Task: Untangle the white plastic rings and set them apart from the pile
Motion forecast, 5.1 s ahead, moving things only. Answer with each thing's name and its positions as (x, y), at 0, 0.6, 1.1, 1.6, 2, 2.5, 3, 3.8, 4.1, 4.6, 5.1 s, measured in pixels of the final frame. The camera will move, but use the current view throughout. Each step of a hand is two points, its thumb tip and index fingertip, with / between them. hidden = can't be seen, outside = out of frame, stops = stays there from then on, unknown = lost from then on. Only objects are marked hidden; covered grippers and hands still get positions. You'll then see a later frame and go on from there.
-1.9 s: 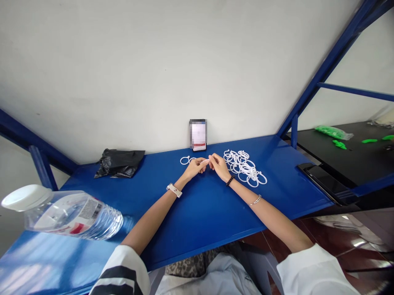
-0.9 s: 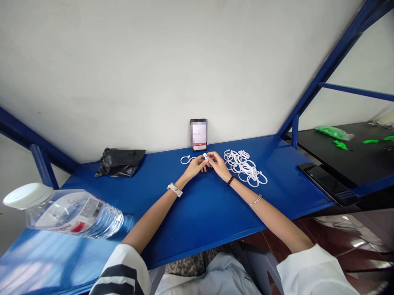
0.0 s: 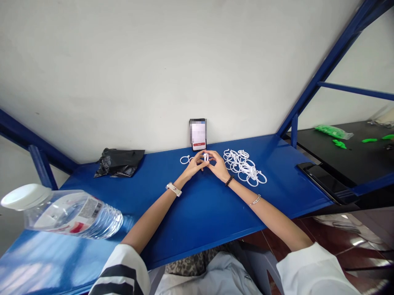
left hand: (209, 162)/(207, 150) (210, 163)/(208, 155) (206, 156)/(208, 158) (205, 156)/(200, 166) (206, 157)/(200, 167) (205, 155)/(203, 165) (209, 160)/(210, 164) (211, 164)/(206, 154) (210, 161)/(205, 157) (210, 162)/(207, 158) (206, 155)/(204, 158)
right hand: (204, 160)/(204, 152) (206, 163)/(203, 155) (204, 161)/(202, 155) (207, 157)/(204, 160) (207, 157)/(203, 160) (206, 158)/(204, 156) (209, 155)/(210, 155) (211, 153)/(209, 152) (209, 156)/(209, 154) (209, 155)/(210, 156) (208, 155)/(210, 162)

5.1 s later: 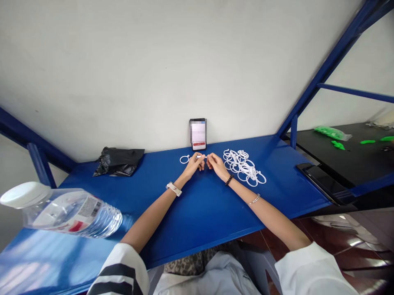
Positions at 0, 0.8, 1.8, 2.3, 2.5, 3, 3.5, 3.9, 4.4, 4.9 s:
left hand: (205, 155)/(203, 158) (205, 154)/(205, 166) (202, 153)/(205, 168) (207, 157)/(206, 161) (207, 157)/(207, 162) (197, 151)/(200, 169) (203, 154)/(205, 160) (205, 155)/(203, 166) stops
right hand: (208, 155)/(209, 162) (208, 155)/(210, 163) (209, 155)/(207, 155) (209, 155)/(208, 157) (209, 155)/(209, 157) (205, 159)/(201, 156) (208, 155)/(208, 159) (210, 154)/(209, 161) stops

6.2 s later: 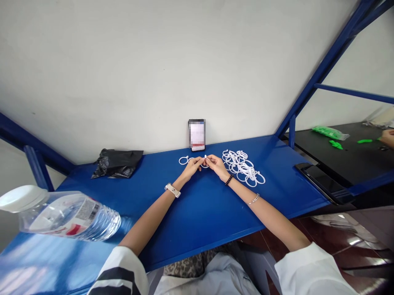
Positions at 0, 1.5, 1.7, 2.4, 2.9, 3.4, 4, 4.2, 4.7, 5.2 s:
left hand: (206, 158)/(205, 166) (205, 158)/(203, 169) (207, 162)/(206, 171) (207, 164)/(207, 171) (207, 166)/(204, 173) (207, 166)/(203, 174) (207, 165)/(205, 173) (207, 165)/(205, 172) (207, 167)/(204, 174) (207, 168)/(202, 175)
right hand: (205, 159)/(205, 161) (208, 158)/(210, 166) (208, 163)/(208, 170) (208, 165)/(209, 171) (207, 166)/(210, 174) (206, 166)/(210, 173) (206, 164)/(208, 172) (206, 165)/(208, 171) (206, 167)/(209, 172) (206, 168)/(210, 174)

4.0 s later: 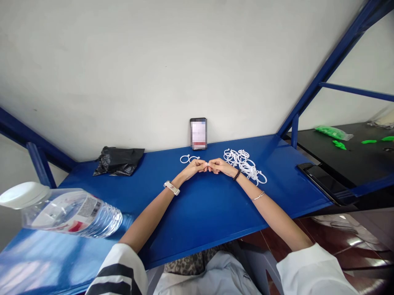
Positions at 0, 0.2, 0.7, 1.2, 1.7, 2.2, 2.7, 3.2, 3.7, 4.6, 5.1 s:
left hand: (208, 164)/(206, 172) (208, 164)/(206, 171) (208, 166)/(205, 173) (209, 166)/(204, 174) (209, 165)/(205, 173) (207, 162)/(206, 169) (209, 164)/(208, 157) (213, 167)/(211, 164) (211, 163)/(208, 163) (210, 161)/(210, 169) (208, 157)/(206, 165)
right hand: (208, 163)/(210, 171) (208, 164)/(209, 170) (208, 166)/(210, 171) (207, 167)/(211, 173) (207, 165)/(210, 170) (205, 162)/(202, 161) (207, 157)/(207, 158) (208, 157)/(208, 159) (208, 157)/(207, 157) (207, 157)/(214, 166) (212, 153)/(215, 162)

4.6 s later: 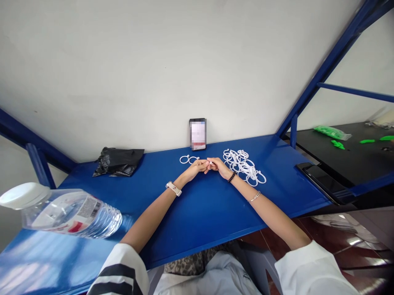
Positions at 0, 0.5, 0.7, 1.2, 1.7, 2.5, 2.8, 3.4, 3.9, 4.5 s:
white plastic ring: (209, 164) (208, 161) (208, 161) (205, 159) (205, 159) (203, 161) (198, 158) (202, 160) (207, 160) (209, 163)
left hand: (210, 161)/(209, 169) (207, 157)/(206, 165) (206, 156)/(206, 166) (205, 156)/(204, 159) (212, 161)/(210, 156) (212, 162)/(208, 158) (205, 158)/(202, 153) (209, 162)/(206, 157) (210, 162)/(209, 162) (210, 159)/(208, 168)
right hand: (206, 157)/(213, 166) (212, 153)/(215, 162) (210, 156)/(212, 163) (207, 157)/(203, 153) (208, 156)/(208, 156) (209, 156)/(208, 157) (211, 156)/(207, 157) (205, 160)/(205, 162) (209, 157)/(209, 159) (208, 157)/(212, 164)

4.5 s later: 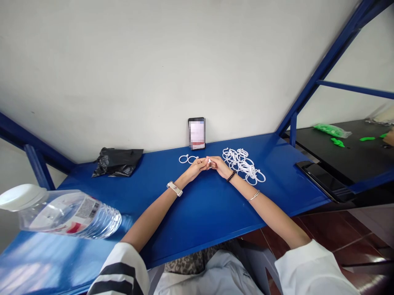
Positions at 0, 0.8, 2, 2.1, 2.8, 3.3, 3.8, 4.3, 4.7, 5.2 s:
white plastic ring: (208, 162) (205, 154) (205, 156) (205, 158) (205, 158) (206, 159) (201, 157) (194, 158) stops
left hand: (210, 158)/(207, 167) (206, 157)/(204, 151) (207, 157)/(208, 155) (210, 158)/(208, 156) (210, 159)/(209, 159) (210, 160)/(209, 159) (206, 159)/(203, 152) (196, 158)/(192, 154) stops
right hand: (207, 156)/(211, 163) (209, 154)/(210, 156) (208, 154)/(208, 154) (208, 154)/(208, 154) (209, 154)/(208, 156) (209, 154)/(208, 156) (215, 154)/(212, 153) (224, 154)/(222, 150) (225, 154)/(221, 152) (230, 147)/(226, 148)

